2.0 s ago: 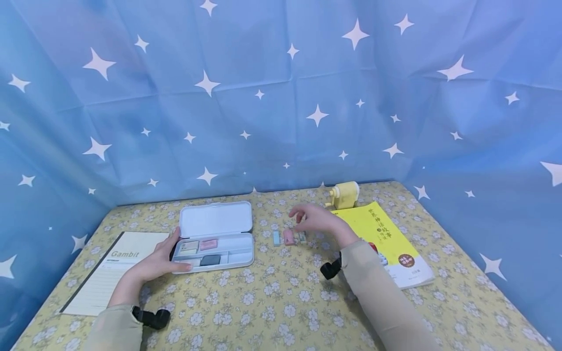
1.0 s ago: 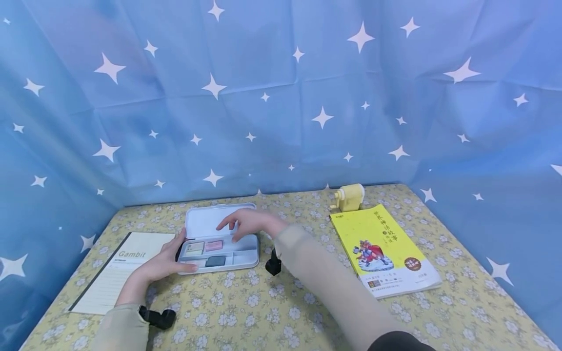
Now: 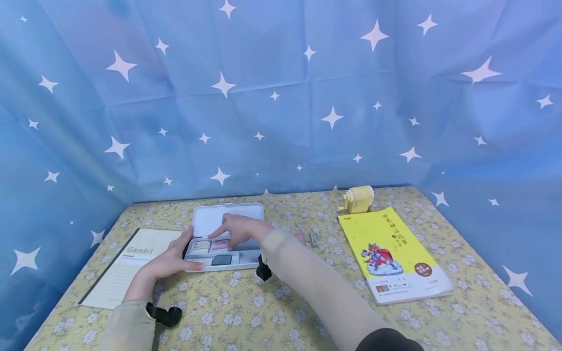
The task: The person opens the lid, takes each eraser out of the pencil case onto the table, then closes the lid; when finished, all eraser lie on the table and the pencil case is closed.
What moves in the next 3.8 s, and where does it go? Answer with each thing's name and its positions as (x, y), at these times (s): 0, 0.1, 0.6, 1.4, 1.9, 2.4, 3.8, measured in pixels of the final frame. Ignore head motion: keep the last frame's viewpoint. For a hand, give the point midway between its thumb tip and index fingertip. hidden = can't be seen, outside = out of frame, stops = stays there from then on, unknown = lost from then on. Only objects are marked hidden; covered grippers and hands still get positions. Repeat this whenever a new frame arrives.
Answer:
pink wrapped eraser: (220, 245) (220, 245) (220, 244) (226, 243) (235, 236) (252, 236) (322, 226)
right hand: (224, 244) (225, 245) (226, 246) (232, 246) (239, 238) (256, 236) (327, 229)

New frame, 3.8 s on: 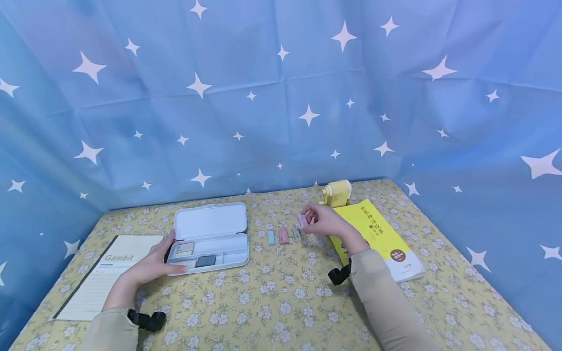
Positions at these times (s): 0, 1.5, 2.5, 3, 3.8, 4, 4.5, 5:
right hand: (308, 224) (313, 233) (307, 222) (259, 229) (212, 251) (210, 255) (211, 260) (211, 260)

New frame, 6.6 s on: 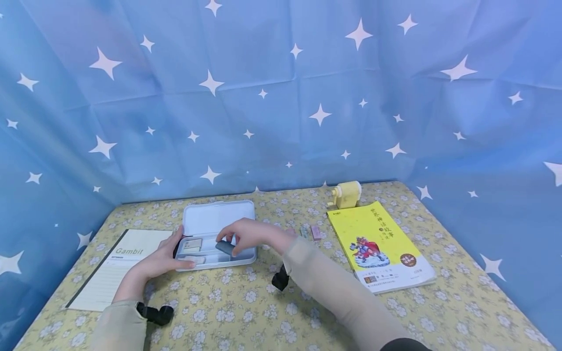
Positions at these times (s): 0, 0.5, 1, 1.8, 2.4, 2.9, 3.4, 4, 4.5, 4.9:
dark gray eraser: (225, 248) (238, 243) (257, 239) (276, 251) (279, 256) (279, 256) (279, 256) (280, 256) hidden hidden
right hand: (230, 250) (243, 245) (261, 241) (280, 255) (283, 258) (283, 258) (283, 258) (257, 240) (222, 242) (209, 248)

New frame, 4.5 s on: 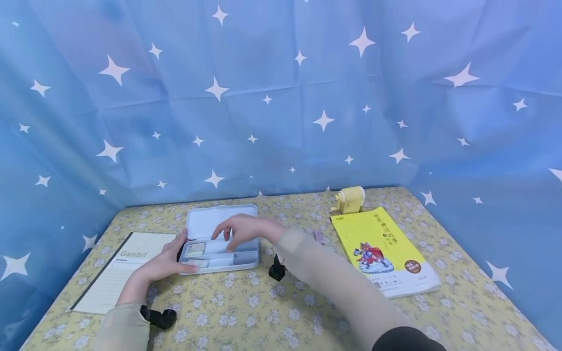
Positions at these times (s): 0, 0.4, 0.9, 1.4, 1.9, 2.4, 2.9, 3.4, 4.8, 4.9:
white eraser: (199, 263) (199, 263) (199, 263) (197, 262) (198, 263) (199, 262) (204, 257) (224, 246) (285, 250) (287, 250)
right hand: (226, 246) (213, 252) (203, 260) (201, 262) (202, 264) (204, 264) (211, 257) (230, 248) (289, 253) (292, 253)

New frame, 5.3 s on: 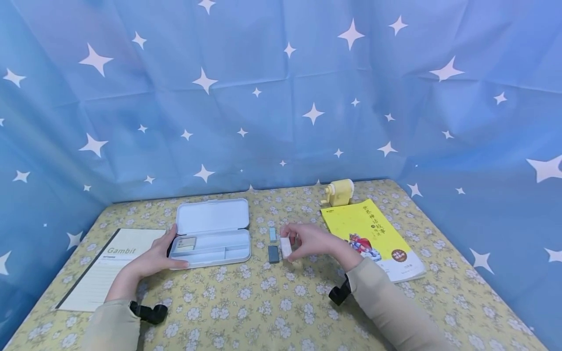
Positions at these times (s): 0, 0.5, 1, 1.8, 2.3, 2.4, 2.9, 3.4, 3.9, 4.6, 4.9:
right hand: (291, 250) (294, 254) (295, 256) (295, 257) (296, 258) (296, 258) (293, 252) (264, 239) (226, 236) (198, 242) (195, 244)

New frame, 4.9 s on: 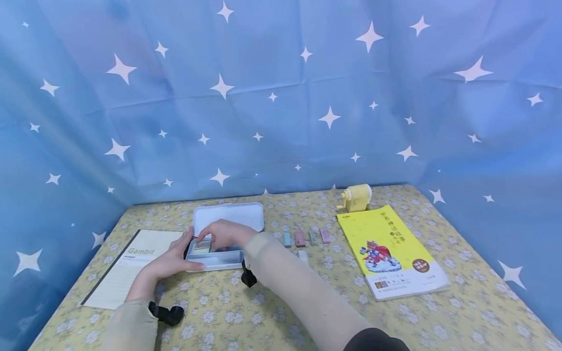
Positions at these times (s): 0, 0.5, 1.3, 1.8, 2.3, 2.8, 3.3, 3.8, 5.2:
pale yellow eraser: (201, 247) (201, 246) (203, 245) (211, 241) (233, 237) (247, 240) (275, 240) (299, 246) (318, 256)
right hand: (210, 247) (207, 250) (207, 250) (217, 241) (238, 237) (253, 240) (280, 242) (305, 248) (325, 259)

